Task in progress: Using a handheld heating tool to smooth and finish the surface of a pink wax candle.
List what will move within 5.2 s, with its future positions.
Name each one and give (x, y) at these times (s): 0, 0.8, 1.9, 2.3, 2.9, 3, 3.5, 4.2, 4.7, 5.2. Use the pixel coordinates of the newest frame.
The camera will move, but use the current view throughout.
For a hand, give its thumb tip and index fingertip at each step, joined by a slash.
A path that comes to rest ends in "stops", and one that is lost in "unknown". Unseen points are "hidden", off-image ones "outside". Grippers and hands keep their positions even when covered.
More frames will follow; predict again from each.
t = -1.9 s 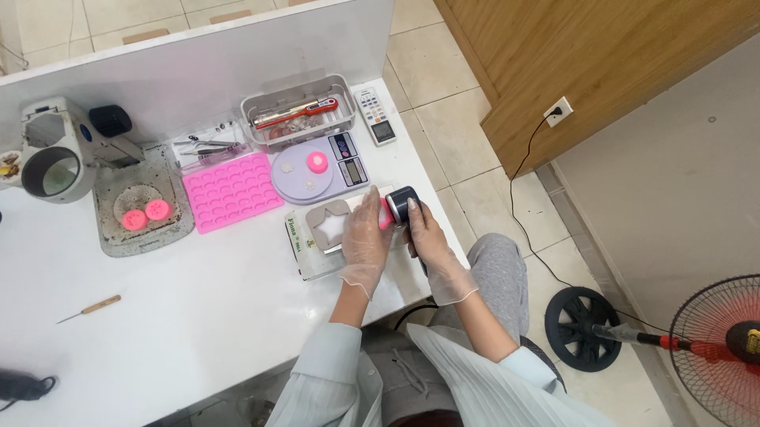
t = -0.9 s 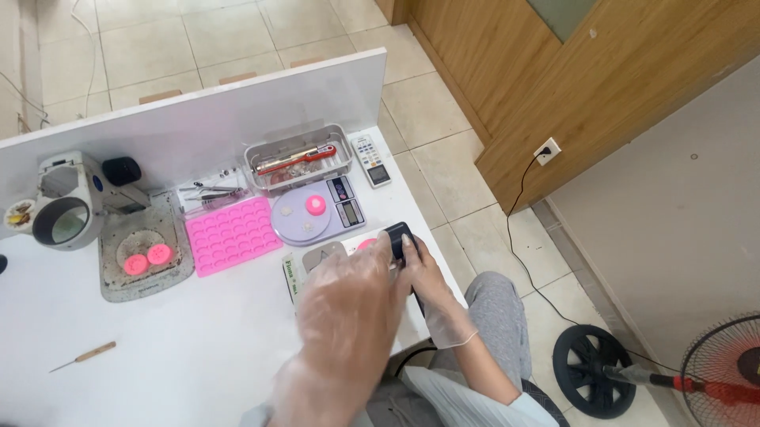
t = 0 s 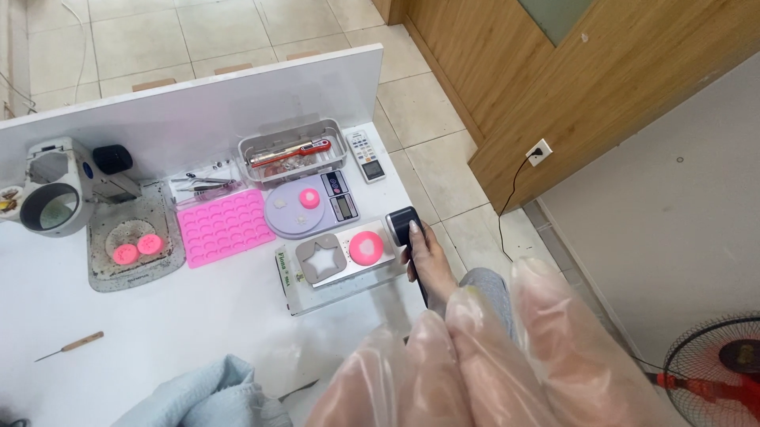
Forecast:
black handheld heating tool: (408, 234) (408, 250) (392, 243) (388, 236) stops
left hand: (677, 175)/(476, 51) (357, 256)/(374, 228) (376, 257)/(355, 221) (377, 259)/(351, 224) (381, 272)/(362, 235) (380, 269)/(362, 233) (377, 274)/(364, 235) (380, 276)/(368, 238) stops
right hand: (415, 226)/(406, 222) (421, 235)/(401, 256) (401, 229)/(389, 249) (389, 225)/(390, 225) (387, 229)/(392, 226) (388, 230)/(393, 225) (388, 230)/(395, 224) (388, 233)/(399, 226) stops

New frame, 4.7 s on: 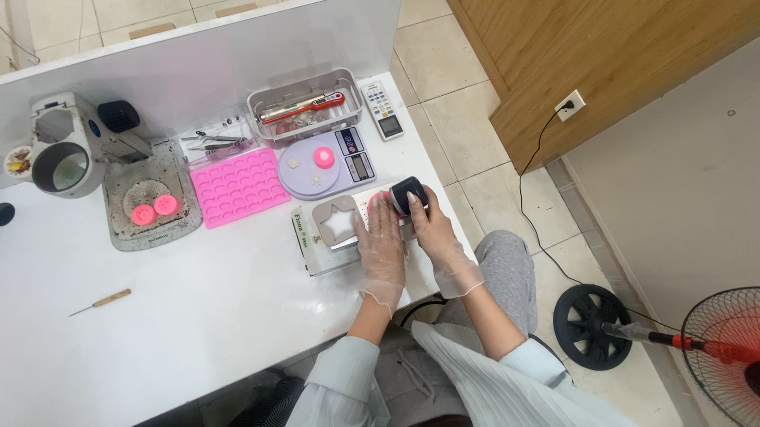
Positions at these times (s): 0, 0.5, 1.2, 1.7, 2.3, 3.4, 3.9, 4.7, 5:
black handheld heating tool: (411, 203) (410, 203) (412, 205) (413, 205) (429, 211) (416, 204) stops
left hand: (402, 243)/(392, 203) (400, 240)/(393, 205) (399, 238)/(391, 202) (399, 241)/(391, 202) (397, 245)/(378, 204) (380, 253)/(398, 209) (379, 254)/(399, 211) (385, 256)/(397, 212) (385, 255)/(397, 212)
right hand: (411, 198)/(422, 188) (409, 200)/(420, 188) (411, 201)/(423, 189) (413, 201)/(423, 188) (434, 204)/(432, 197) (421, 196)/(410, 206) stops

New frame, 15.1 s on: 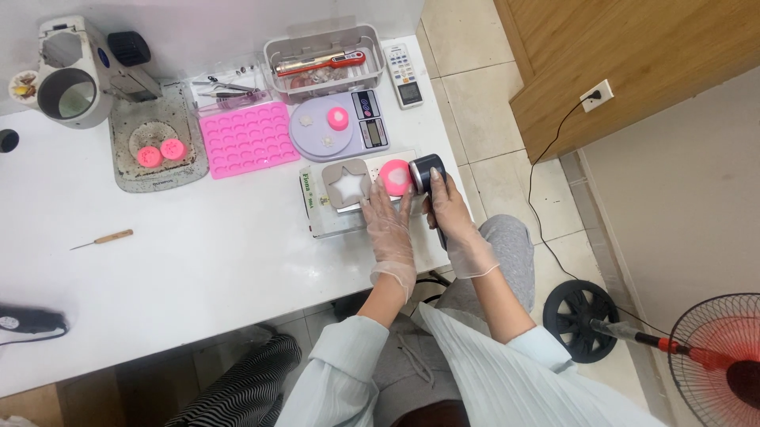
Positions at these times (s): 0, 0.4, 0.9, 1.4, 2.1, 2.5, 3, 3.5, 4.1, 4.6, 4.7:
right hand: (434, 171)/(424, 185) (435, 172)/(425, 186) (435, 173)/(425, 187) (434, 172)/(424, 184) (422, 176)/(437, 165) (421, 178)/(438, 162) stops

